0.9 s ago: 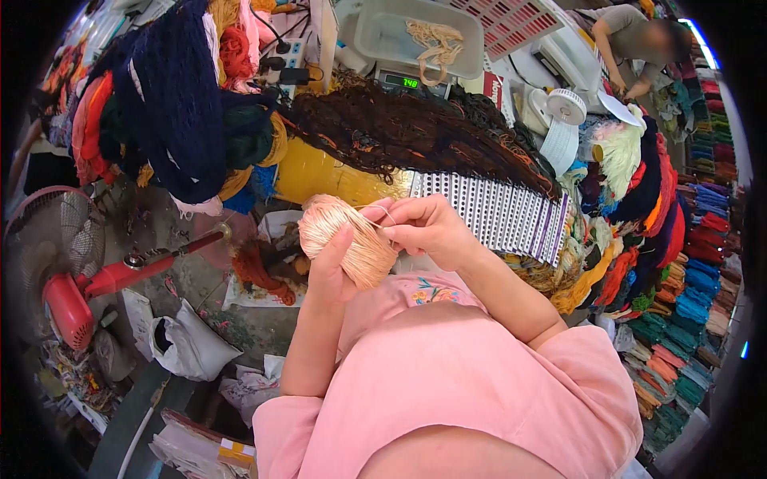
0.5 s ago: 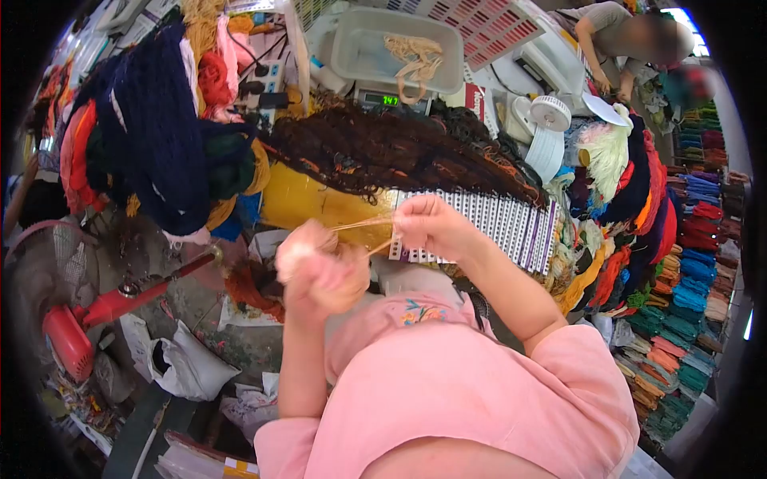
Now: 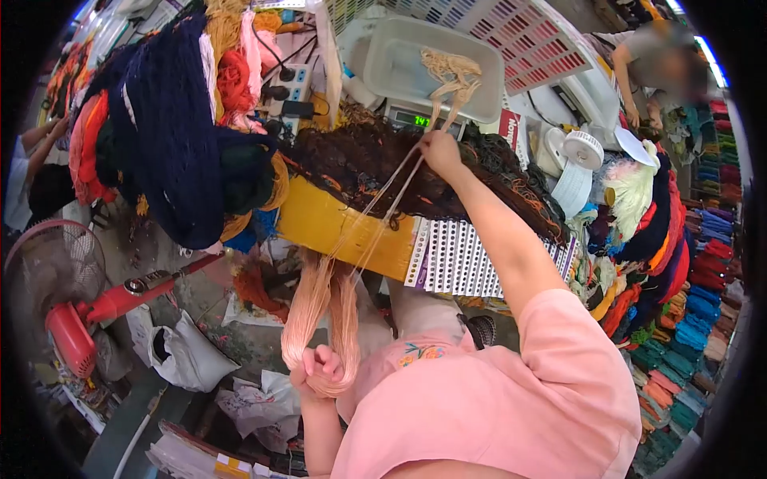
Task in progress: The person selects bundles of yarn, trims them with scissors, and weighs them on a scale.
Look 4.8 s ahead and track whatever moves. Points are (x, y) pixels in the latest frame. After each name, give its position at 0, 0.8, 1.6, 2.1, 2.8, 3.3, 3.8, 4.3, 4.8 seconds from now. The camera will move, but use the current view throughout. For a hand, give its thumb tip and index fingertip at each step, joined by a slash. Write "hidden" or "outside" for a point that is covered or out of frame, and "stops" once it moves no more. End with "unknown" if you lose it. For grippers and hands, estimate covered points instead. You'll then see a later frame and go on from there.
large peach yarn skein: (319, 341) (339, 391) (344, 393) (357, 385) (353, 357) (333, 357) (253, 328) (248, 379) (296, 352)
thin bundle of peach yarn strands: (452, 79) (350, 407) (358, 412) (373, 392) (377, 329) (374, 326) (461, 224) (475, 111) (490, 55)
left hand: (300, 367)/(308, 373) (339, 379)/(351, 386) (368, 395)/(381, 358) (371, 382)/(389, 351) (360, 346)/(373, 322) (306, 378)/(313, 382) (201, 381)/(204, 377) (228, 403)/(232, 405) (242, 424)/(245, 419)
right hand: (419, 150)/(418, 151) (390, 374)/(380, 329) (397, 387)/(386, 388) (403, 384)/(395, 384) (404, 350)/(396, 348) (435, 323)/(426, 322) (588, 133)/(585, 136) (661, 54)/(652, 51) (585, 3)/(573, 6)

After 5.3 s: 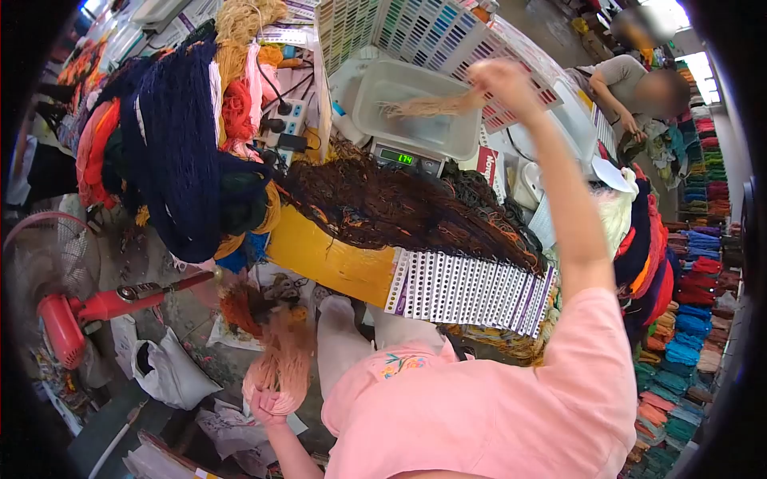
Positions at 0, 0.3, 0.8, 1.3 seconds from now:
large peach yarn skein: (278, 365) (283, 356) (317, 312) (313, 325)
thin bundle of peach yarn strands: (441, 104) (433, 118) stops
left hand: (253, 393)/(255, 388) (254, 386)/(265, 363) (320, 305)/(330, 301) (304, 328)/(316, 320)
right hand: (480, 72)/(475, 75) (433, 180)/(436, 173) (368, 282)/(367, 280) (411, 225)/(409, 218)

